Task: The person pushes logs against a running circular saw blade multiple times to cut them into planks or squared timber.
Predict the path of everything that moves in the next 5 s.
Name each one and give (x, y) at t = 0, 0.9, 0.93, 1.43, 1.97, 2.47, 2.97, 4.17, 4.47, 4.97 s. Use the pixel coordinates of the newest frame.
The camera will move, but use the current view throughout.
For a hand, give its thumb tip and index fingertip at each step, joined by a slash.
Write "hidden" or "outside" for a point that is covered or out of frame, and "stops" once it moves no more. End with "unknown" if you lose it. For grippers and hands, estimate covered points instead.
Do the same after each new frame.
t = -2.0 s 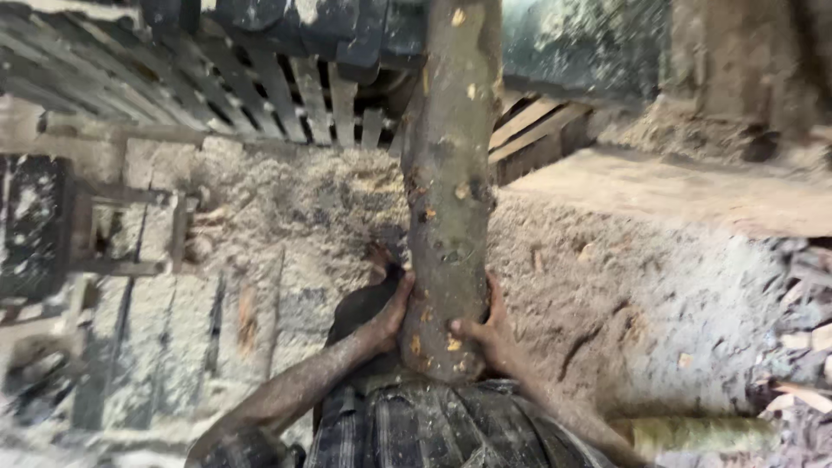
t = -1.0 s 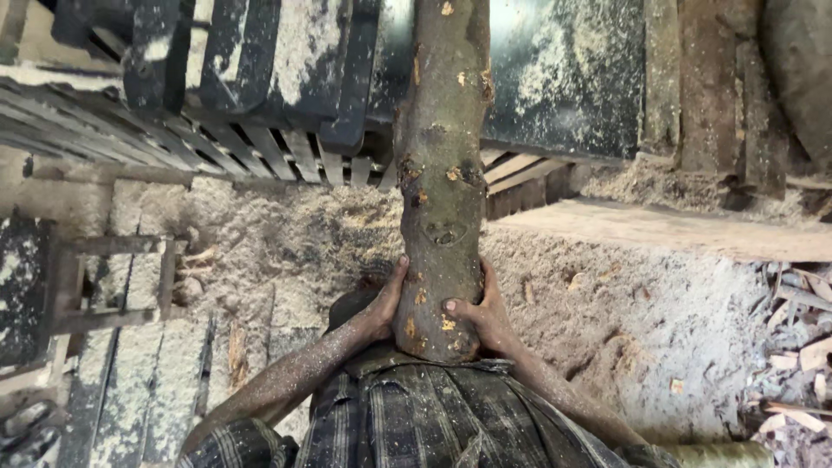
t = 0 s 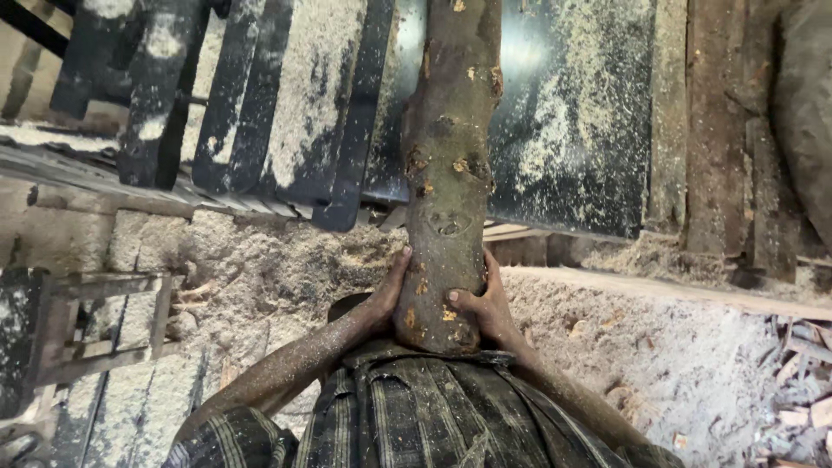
thick knobby log: (449, 175) (451, 153) (451, 151) (449, 126) (446, 116) (445, 82) hidden (604, 110) (604, 110) (504, 260)
left hand: (404, 248)/(427, 258) (411, 188)/(433, 202) (412, 186)/(433, 199) (416, 157)/(440, 172) (407, 146)/(413, 150) (394, 114)/(384, 110) (387, 133)/(377, 122) (414, 201)/(405, 193) (480, 260)/(477, 257) (460, 313)/(471, 299)
right hand: (451, 295)/(477, 246) (459, 222)/(483, 182) (460, 220)/(483, 180) (459, 183)/(483, 148) (449, 140)/(472, 107) (456, 56)/(470, 37) unknown

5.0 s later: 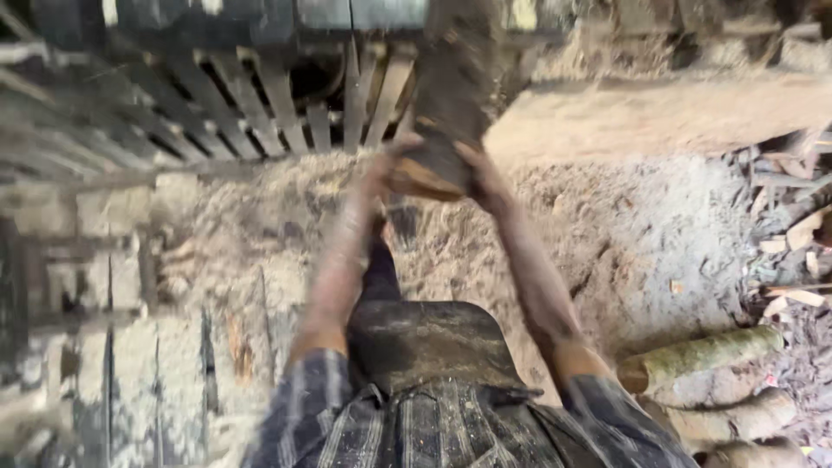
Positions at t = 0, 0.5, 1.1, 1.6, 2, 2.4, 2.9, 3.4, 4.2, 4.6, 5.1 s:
thick knobby log: (452, 97) (437, 196) (399, 313) (382, 301) (384, 297) (384, 282) (384, 259) (389, 236) (387, 183) (387, 146) (386, 76)
left hand: (410, 152)/(421, 142) (406, 297)/(421, 292) (388, 457)/(403, 425) (366, 448)/(385, 425) (366, 448)/(383, 423) (362, 433)/(383, 410) (362, 410)/(380, 396) (364, 389)/(379, 377) (355, 338)/(372, 321) (355, 304)/(358, 288) (349, 257)/(330, 223)
right hand: (464, 146)/(452, 139) (449, 298)/(448, 275) (433, 447)/(442, 403) (414, 441)/(426, 402) (417, 441)/(430, 399) (411, 429)/(431, 383) (412, 406)/(428, 365) (414, 383)/(435, 347) (400, 335)/(412, 302) (395, 298)/(406, 268) (397, 198)/(411, 173)

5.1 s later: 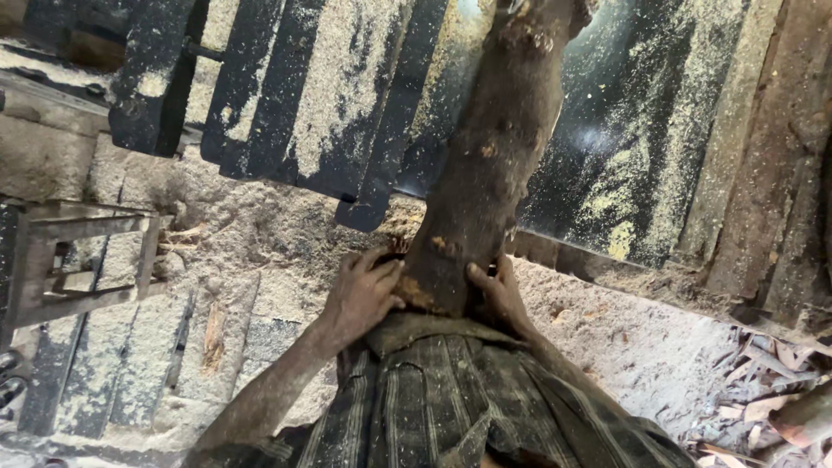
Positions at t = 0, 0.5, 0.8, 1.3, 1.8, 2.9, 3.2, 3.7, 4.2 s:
thick knobby log: (494, 156) (497, 82) (487, 51) (480, 20) hidden (504, 197) (461, 254) (403, 343) (378, 373)
left hand: (403, 303)/(396, 266) (417, 190)/(414, 164) (429, 126)/(424, 108) (449, 48)/(440, 27) (453, 113)/(430, 86) (511, 231)/(479, 200) (432, 322)/(414, 284) outside/(342, 441) outside
right hand: (469, 268)/(483, 246) (490, 151)/(496, 141) (506, 83)/(496, 98) outside (521, 63)/(556, 45) (484, 374)/(484, 374) (491, 322)/(487, 312) (411, 358)/(444, 338) (379, 398)/(423, 372)

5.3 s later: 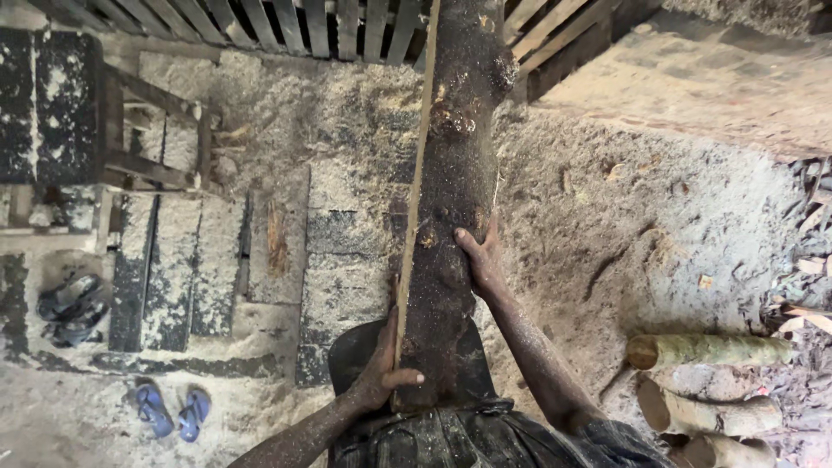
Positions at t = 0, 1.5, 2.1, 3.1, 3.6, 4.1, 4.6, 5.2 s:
thick knobby log: (451, 205) (462, 84) (472, 3) outside outside hidden hidden hidden
slim log with dark furrowed bark: hidden hidden hidden hidden hidden hidden (743, 222) (538, 33)
left hand: (424, 379)/(394, 306) (425, 266)/(402, 187) (432, 196)/(401, 133) outside outside outside outside (480, 81)/(488, 90)
right hand: (460, 233)/(490, 212) (478, 189)/(468, 184) (467, 186)/(466, 202) outside outside (589, 126)/(583, 128) (810, 310)/(783, 285) (558, 234)/(573, 210)

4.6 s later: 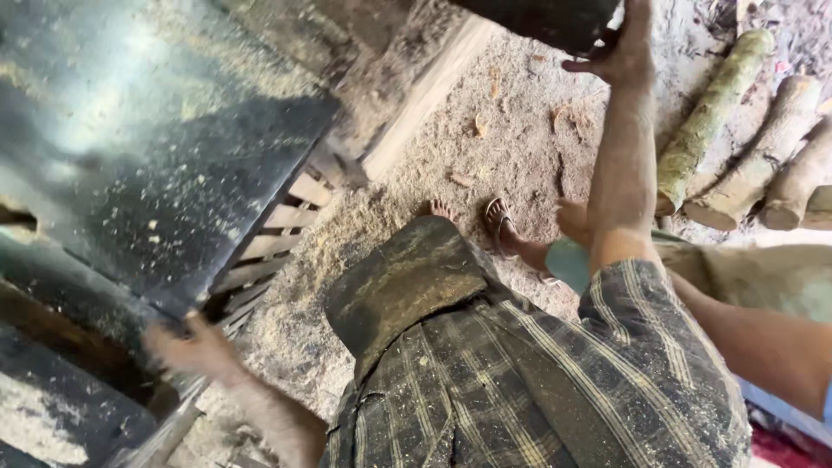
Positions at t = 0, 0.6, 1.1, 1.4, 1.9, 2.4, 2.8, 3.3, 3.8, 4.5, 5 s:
slim log with dark furrowed bark: (539, 21) (295, 151) (272, 142) (245, 125) (301, 183) (380, 255) (371, 256) (348, 251) (335, 246) (293, 223) (242, 198)
left hand: (202, 309)/(173, 313) (313, 218)/(327, 202) (287, 200)/(271, 198) (304, 140)/(232, 165) (357, 213)/(357, 207) (438, 317)/(462, 278) (486, 318)/(462, 296) (471, 323)/(435, 295) (458, 315)/(427, 292) (413, 287)/(394, 266) (365, 264)/(348, 244)
right hand: (650, 3)/(621, 1) (471, 210)/(456, 185) (350, 140)/(335, 148) (317, 132)/(297, 162) (373, 223)/(366, 206) (501, 328)/(458, 253) (495, 338)/(455, 260) (484, 335)/(446, 255) (469, 328)/(431, 252) (423, 301)/(385, 231) (382, 273)/(339, 205)

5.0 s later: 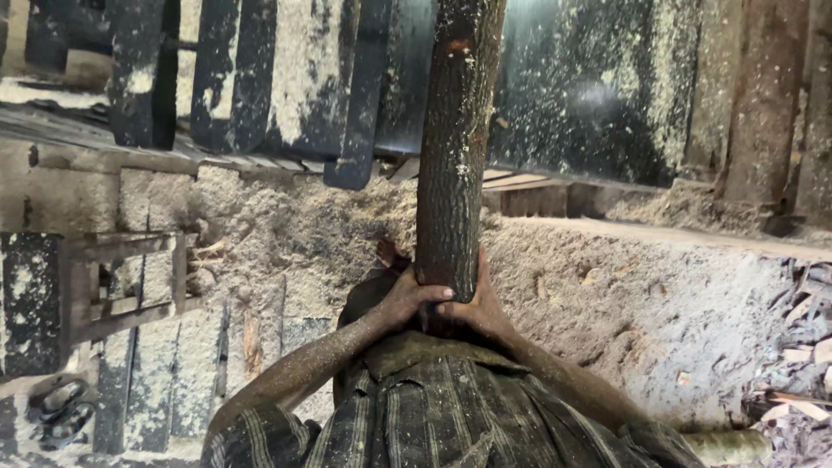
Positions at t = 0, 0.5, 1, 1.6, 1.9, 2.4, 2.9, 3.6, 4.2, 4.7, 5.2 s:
slim log with dark furrowed bark: (456, 159) (460, 93) (457, 17) outside outside (507, 22) (551, 92) (461, 223) (443, 276) (447, 271) (449, 267)
left hand: (447, 292)/(447, 262) (453, 204)/(443, 195) (452, 86)/(436, 102) (412, 49)/(407, 53) (410, 93)/(401, 91) (438, 153)/(446, 167) (432, 201)/(439, 211) (434, 326)/(433, 310) (431, 430)/(431, 393) (431, 431)/(428, 390) (431, 427)/(429, 378)
right hand: (442, 309)/(480, 240) (448, 220)/(486, 156) (457, 104)/(489, 46) outside outside (471, 187)/(464, 165) (612, 137)/(564, 132) (447, 306)/(479, 263) (438, 408)/(473, 345) stops

